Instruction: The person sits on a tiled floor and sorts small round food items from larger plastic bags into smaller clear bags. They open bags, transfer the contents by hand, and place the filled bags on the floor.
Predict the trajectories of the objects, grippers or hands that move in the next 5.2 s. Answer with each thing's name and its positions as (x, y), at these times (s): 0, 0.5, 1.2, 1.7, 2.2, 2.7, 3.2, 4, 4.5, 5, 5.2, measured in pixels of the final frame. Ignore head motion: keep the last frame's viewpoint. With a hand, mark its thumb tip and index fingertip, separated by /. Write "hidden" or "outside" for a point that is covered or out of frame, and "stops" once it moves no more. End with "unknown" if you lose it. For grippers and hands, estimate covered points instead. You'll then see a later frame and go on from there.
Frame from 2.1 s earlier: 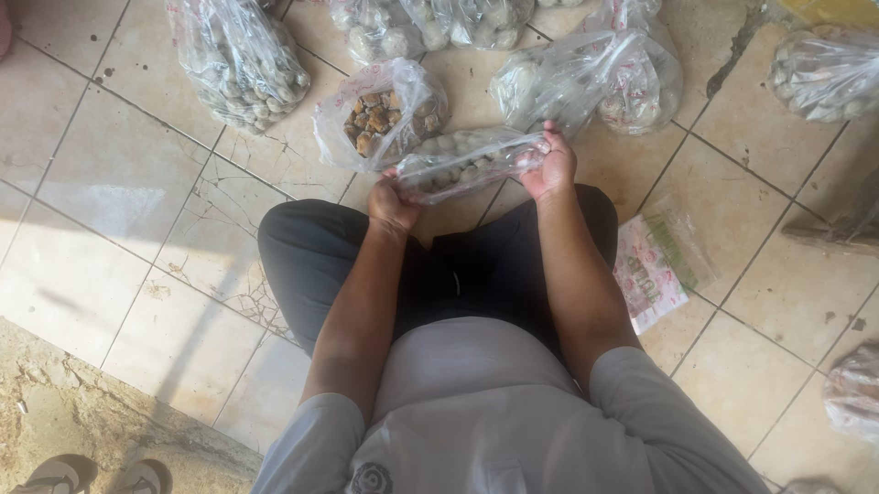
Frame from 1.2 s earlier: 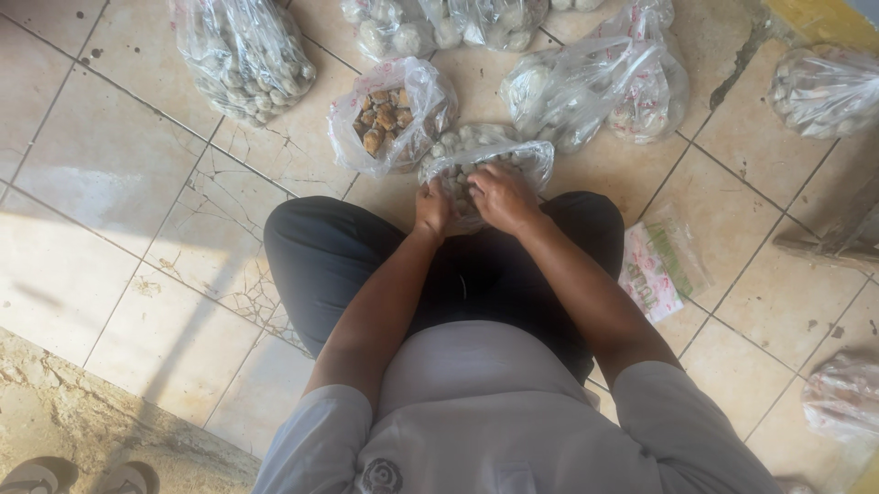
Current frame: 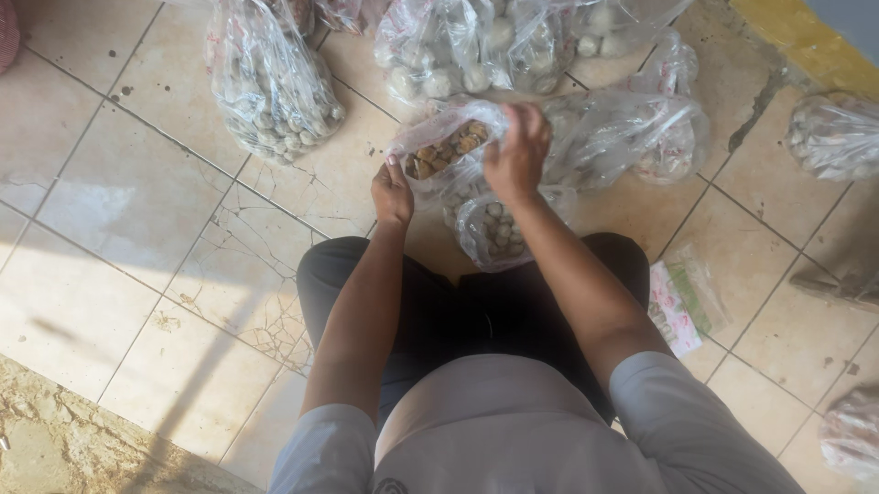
clear bag of brown fried pieces: (445, 147) (443, 159) (476, 161) stops
pink and green pack of plastic bags: (684, 302) (684, 302) (684, 302) (690, 303) (719, 333) (687, 331) (696, 329) (642, 319) (652, 326) stops
left hand: (391, 156)/(401, 157) (400, 173)/(389, 159) (377, 186)/(362, 176) (459, 252)/(454, 234) (465, 256)/(462, 240) (463, 254)/(460, 239) (466, 256)/(461, 241) (630, 355)/(622, 335) (593, 323)/(595, 325) (646, 378)/(630, 362) (627, 350)/(621, 350)
right hand: (495, 141)/(503, 108) (477, 156)/(461, 118) (718, 388)/(725, 384) (689, 348)/(708, 354) (755, 366)/(748, 364) (655, 361)/(662, 358) (654, 349)/(668, 342) (641, 340)/(647, 337) (691, 325)/(692, 326) (697, 341)/(701, 329) (689, 342)/(687, 345)

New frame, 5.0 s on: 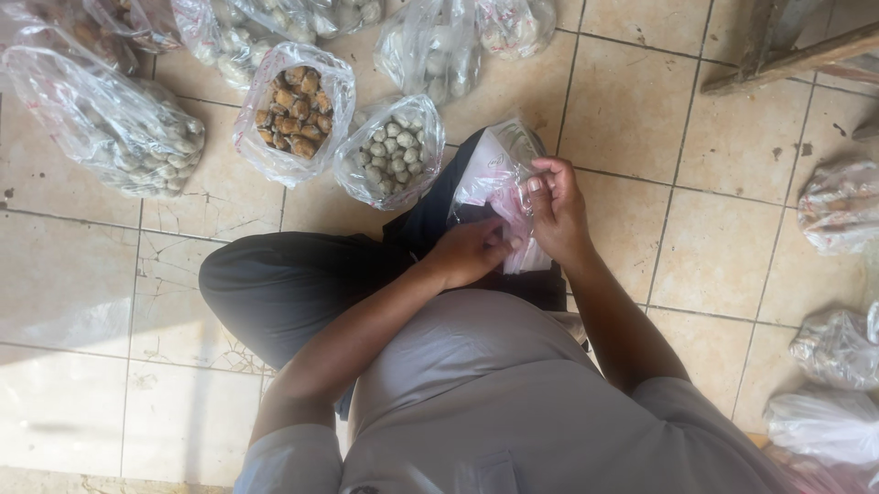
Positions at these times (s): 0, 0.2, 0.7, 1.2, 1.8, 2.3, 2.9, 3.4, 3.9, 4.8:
pink and green pack of plastic bags: (501, 189) (504, 189) (510, 184) (504, 187) (502, 194) (493, 185) (661, 170) (612, 207) stops
empty clear bag with red print: hidden hidden hidden hidden hidden hidden (402, 213) (400, 210) (334, 190) (369, 179)
left hand: (512, 242)/(502, 234) (498, 225)/(499, 228) (472, 198)/(490, 193) (482, 206)/(488, 197) (493, 211)/(496, 208) (498, 244)/(499, 242) (302, 284)/(316, 269) (304, 278)/(311, 235) (244, 269)/(248, 251) (269, 221)/(270, 228)
right hand: (533, 184)/(533, 170) (528, 188)/(524, 192) (485, 238)/(494, 211) (531, 184)/(523, 184) (521, 208)/(513, 200) (482, 241)/(481, 202) (648, 198)/(650, 174) (534, 173)/(541, 156) (440, 166)/(436, 158) (434, 157)/(429, 150)

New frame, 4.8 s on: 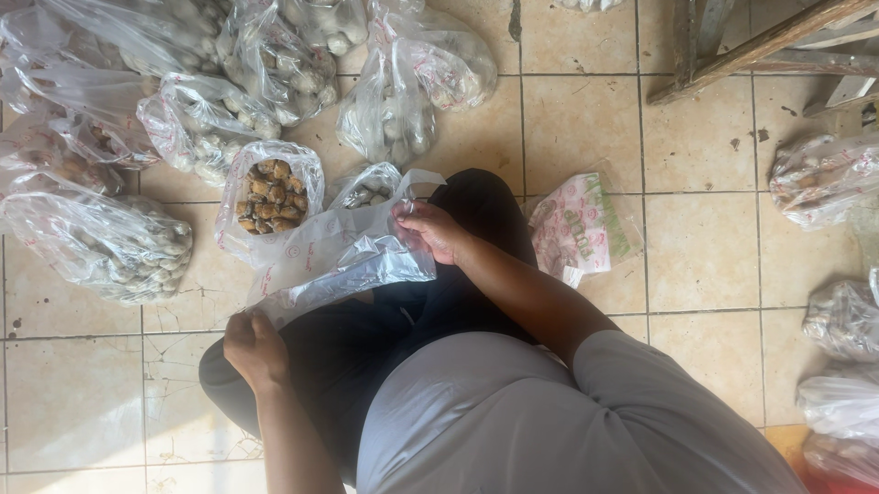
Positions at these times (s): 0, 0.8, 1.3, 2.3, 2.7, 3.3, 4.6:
clear bag of small grey meatballs: (368, 192) (368, 192) (368, 192) (368, 192) (368, 192) (368, 192) (357, 229)
empty clear bag with red print: (343, 254) (341, 254) (324, 244) (320, 255) (303, 247) (303, 276) (247, 268)
left hand: (256, 314)/(259, 319) (255, 314)/(258, 316) (339, 300)/(303, 280) (265, 311)/(183, 316) (321, 315)/(285, 280) (243, 317)/(191, 284) (332, 255)/(312, 264)
right hand: (400, 220)/(395, 215) (398, 223)/(393, 218) (366, 249)/(363, 235) (337, 223)/(335, 215) (299, 267)/(290, 230) (313, 319)/(286, 288) (371, 206)/(353, 193)

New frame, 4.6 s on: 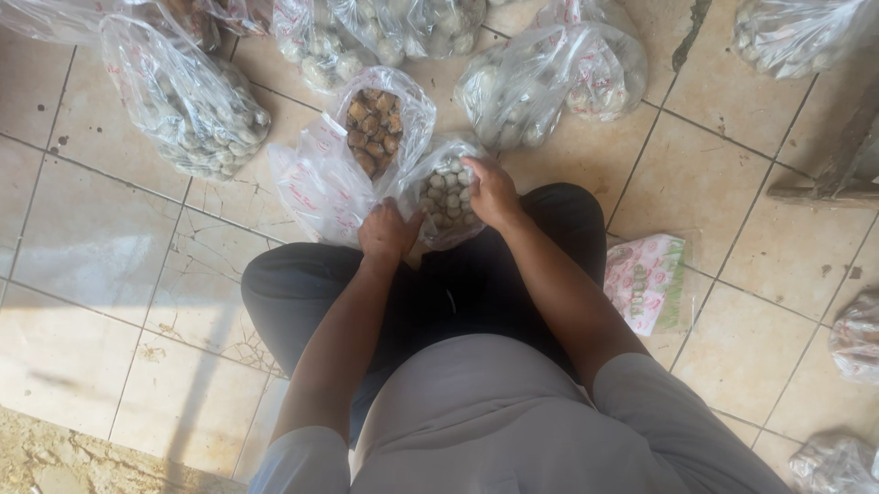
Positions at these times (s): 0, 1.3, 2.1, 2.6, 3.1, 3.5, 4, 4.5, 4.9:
clear bag of brown fried pieces: (378, 129) (378, 129) (355, 134) (335, 153) (339, 141) (347, 142) (352, 132) (350, 143) (360, 134)
empty clear bag with red print: (321, 185) (280, 195) stops
left hand: (416, 210)/(391, 210) (400, 173)/(406, 169) (346, 161)/(286, 155) (276, 171)/(278, 169) (260, 152)/(268, 156) (307, 142)/(266, 147) (376, 169)/(375, 177) (345, 120)/(328, 100) (347, 196)/(338, 181)
right hand: (473, 179)/(463, 159) (444, 223)/(438, 223) (391, 136)/(392, 102) (365, 115)/(355, 109) (384, 85)/(379, 81) (500, 153)/(504, 135) (506, 175)/(511, 161) (507, 176)/(510, 163) (516, 181)/(522, 165)

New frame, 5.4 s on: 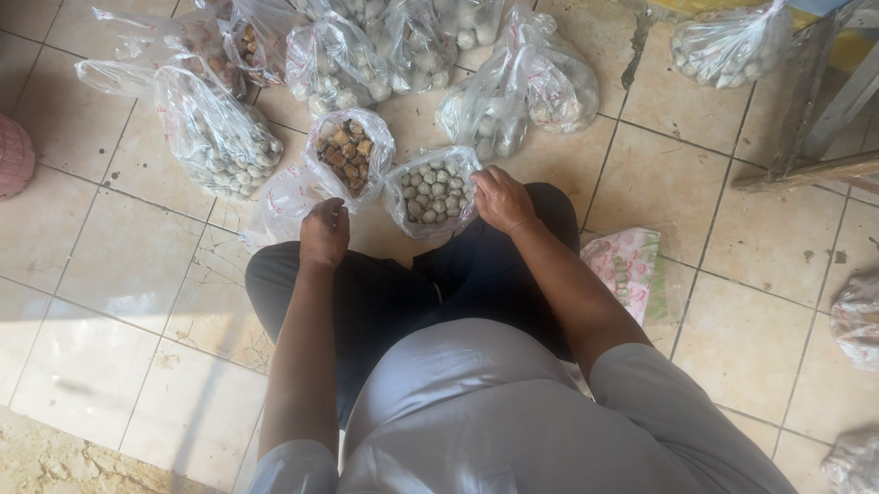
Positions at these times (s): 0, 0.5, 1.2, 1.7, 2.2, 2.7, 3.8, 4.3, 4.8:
right hand: (476, 188)/(474, 178) (494, 190)/(494, 179) (487, 181)/(489, 168) (493, 70)/(516, 59) (480, 100)/(497, 81) (522, 81)/(581, 49) (526, 85)/(522, 83) (574, 154)/(586, 145) (496, 82)/(523, 83)

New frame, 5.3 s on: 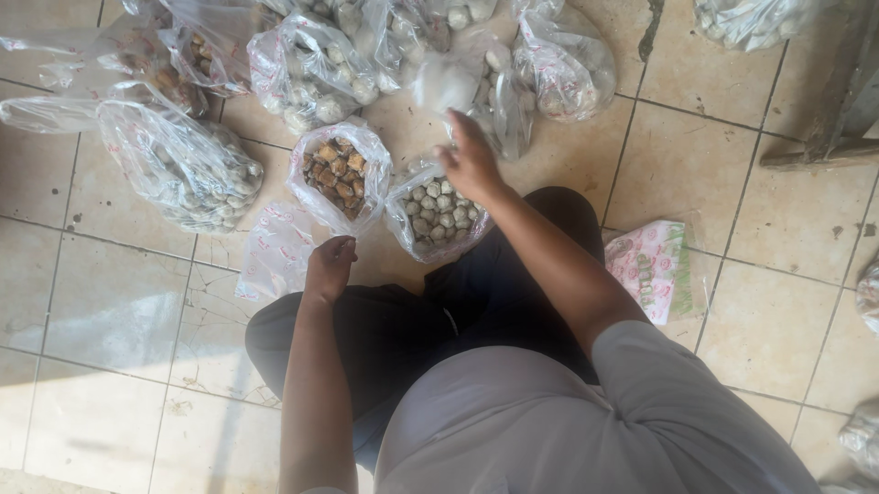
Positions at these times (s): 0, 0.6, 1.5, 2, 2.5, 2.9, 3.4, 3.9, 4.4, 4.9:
right hand: (437, 143)/(449, 105) (499, 182)/(500, 162) (506, 165)/(511, 153) (505, 166)/(510, 153) (506, 169)/(511, 158) (569, 36)/(600, 19) outside (581, 44)/(588, 38) (509, 207)/(509, 179) (516, 187)/(504, 179)

